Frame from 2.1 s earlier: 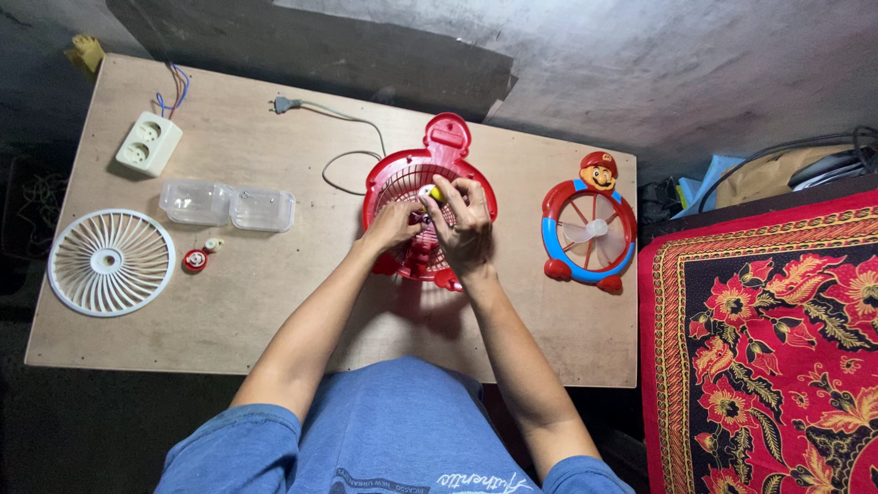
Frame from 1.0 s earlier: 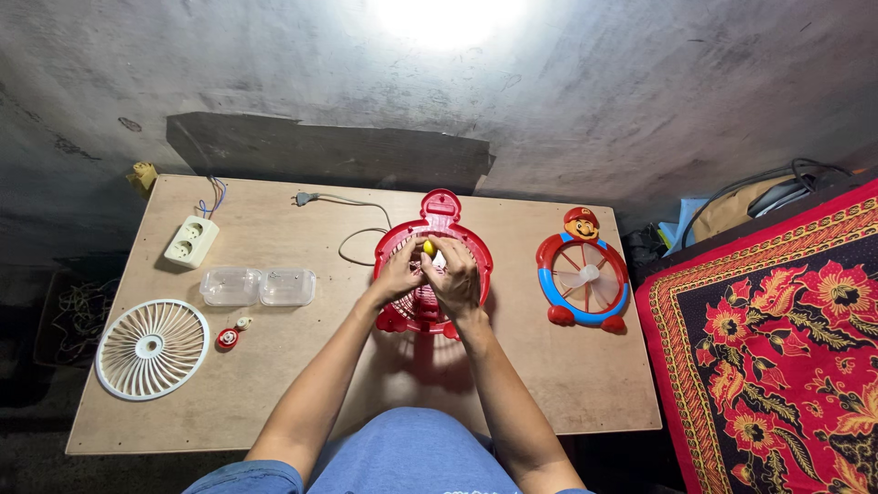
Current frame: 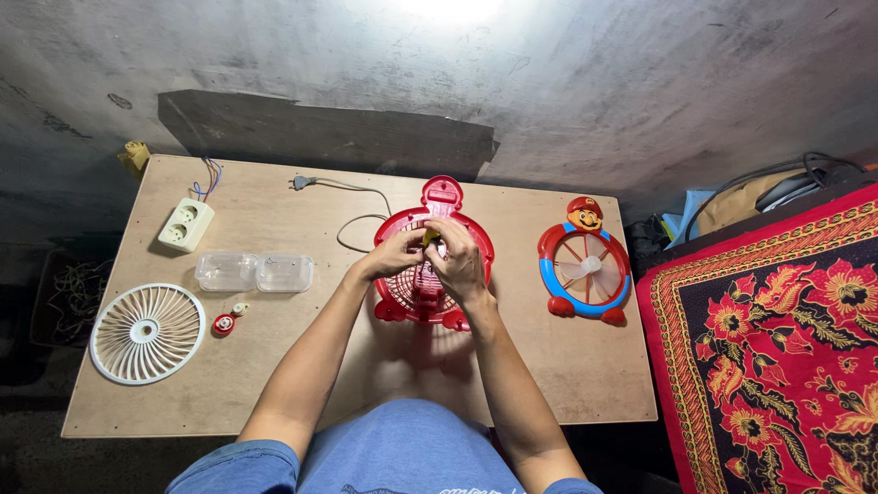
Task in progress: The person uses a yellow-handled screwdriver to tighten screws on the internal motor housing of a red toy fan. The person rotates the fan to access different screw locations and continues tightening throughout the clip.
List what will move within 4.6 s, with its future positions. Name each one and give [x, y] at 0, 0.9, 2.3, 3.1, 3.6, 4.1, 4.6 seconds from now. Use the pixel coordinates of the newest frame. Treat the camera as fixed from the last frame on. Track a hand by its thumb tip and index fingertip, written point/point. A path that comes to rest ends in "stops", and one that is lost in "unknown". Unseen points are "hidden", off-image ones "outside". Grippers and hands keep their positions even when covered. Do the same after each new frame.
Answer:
left hand: [428, 256]/[440, 242] [428, 252]/[437, 246] [430, 261]/[431, 219] [428, 261]/[432, 219] [427, 250]/[428, 235] [420, 259]/[436, 230] [428, 253]/[427, 232]

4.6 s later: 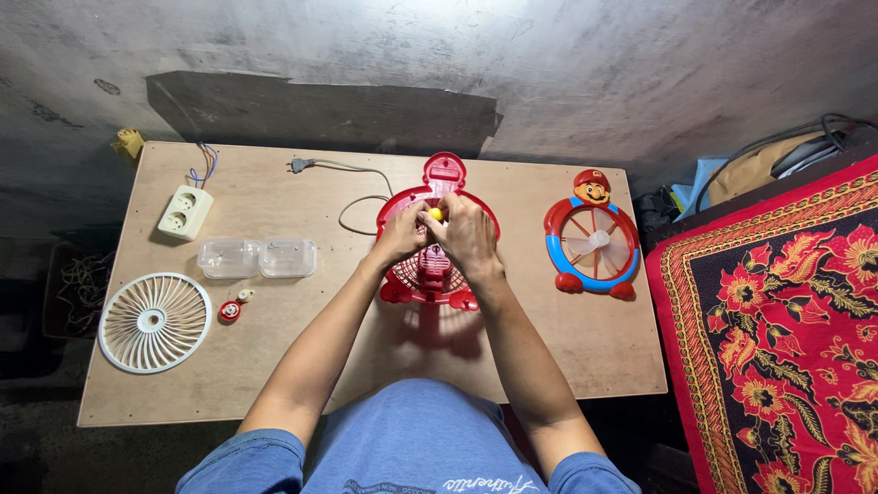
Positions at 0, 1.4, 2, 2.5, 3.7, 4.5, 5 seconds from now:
right hand: [423, 214]/[442, 210] [420, 215]/[431, 192] [430, 229]/[418, 208] [425, 216]/[443, 208] [434, 223]/[426, 210] [431, 221]/[425, 186] [412, 214]/[436, 194]

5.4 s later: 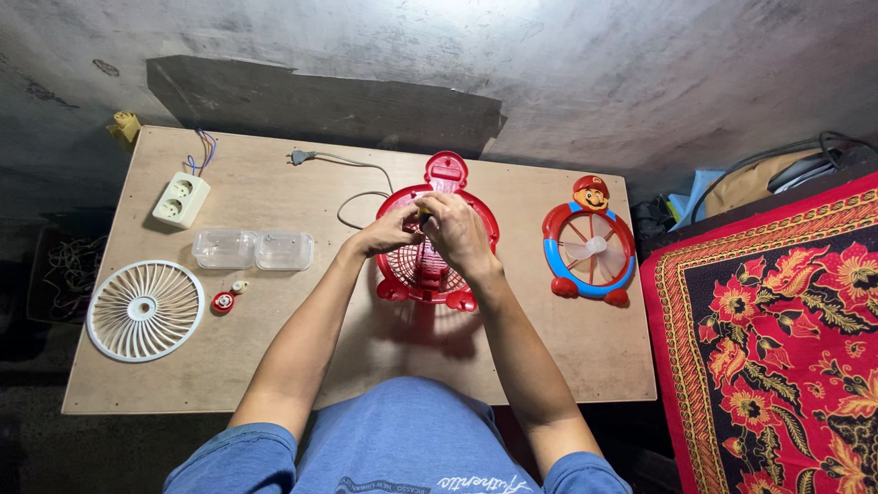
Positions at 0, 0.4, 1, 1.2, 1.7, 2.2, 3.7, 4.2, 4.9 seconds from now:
right hand: [429, 222]/[419, 202] [410, 216]/[431, 194] [420, 222]/[415, 199] [414, 219]/[424, 191] [426, 221]/[417, 177] [419, 210]/[434, 206] [416, 212]/[434, 196] [420, 219]/[415, 201] [424, 224]/[420, 203]

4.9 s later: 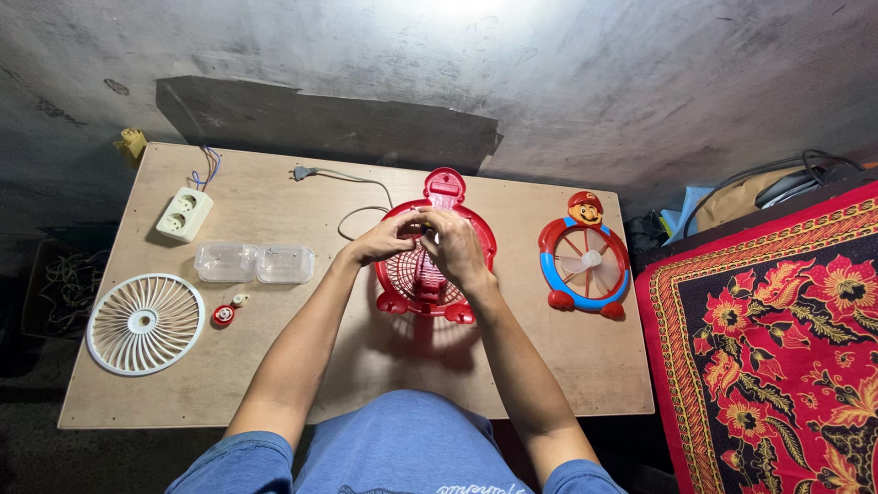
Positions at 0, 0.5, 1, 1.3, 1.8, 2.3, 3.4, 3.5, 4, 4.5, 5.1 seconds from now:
right hand: [422, 236]/[418, 216] [416, 224]/[430, 212] [412, 232]/[414, 201] [415, 225]/[429, 214] [412, 238]/[414, 202] [425, 232]/[421, 217] [413, 231]/[417, 198] [412, 222]/[431, 204] [424, 227]/[415, 215] [421, 223]/[426, 209] [415, 218]/[436, 205]

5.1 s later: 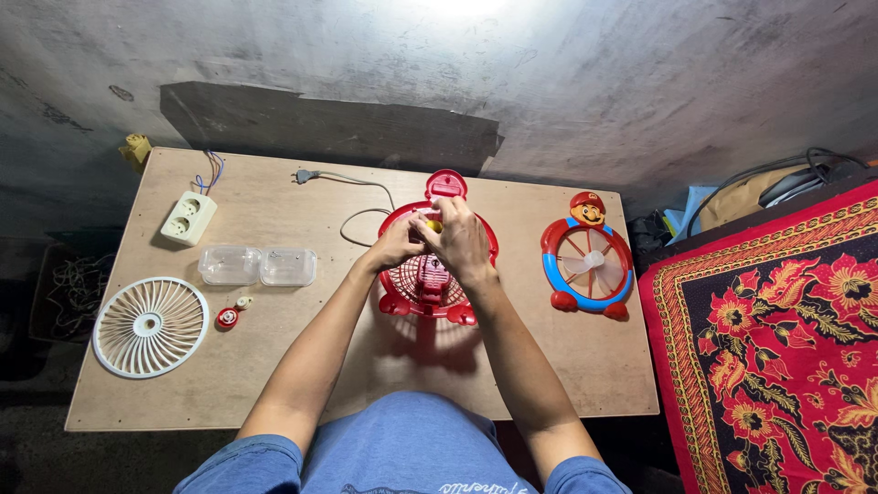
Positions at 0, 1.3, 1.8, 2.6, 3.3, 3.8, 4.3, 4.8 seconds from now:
right hand: [416, 221]/[436, 209] [418, 236]/[419, 209] [426, 235]/[418, 216] [424, 233]/[418, 208] [415, 229]/[430, 220] [425, 239]/[415, 217] [420, 227]/[431, 219] [420, 247]/[414, 221]

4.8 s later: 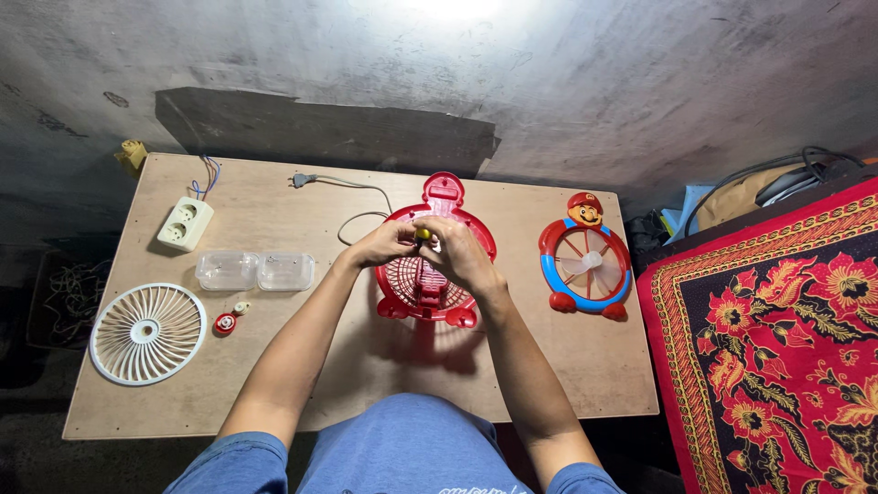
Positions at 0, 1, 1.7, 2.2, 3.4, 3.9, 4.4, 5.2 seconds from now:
yellow-handled screwdriver: [424, 233] [427, 230] [430, 228] [435, 230] [475, 251] [456, 265] [460, 271] [458, 283]
left hand: [418, 250]/[430, 243] [417, 250]/[433, 235] [422, 256]/[432, 223] [429, 253]/[425, 239] [425, 297]/[434, 264] [435, 293]/[447, 263] [449, 291]/[452, 275] [448, 289]/[458, 272]
right hand: [419, 249]/[413, 223] [426, 239]/[425, 220] [425, 239]/[421, 211] [416, 242]/[443, 210] [467, 253]/[476, 235] [453, 275]/[452, 250] [448, 284]/[465, 254] [459, 292]/[437, 269]

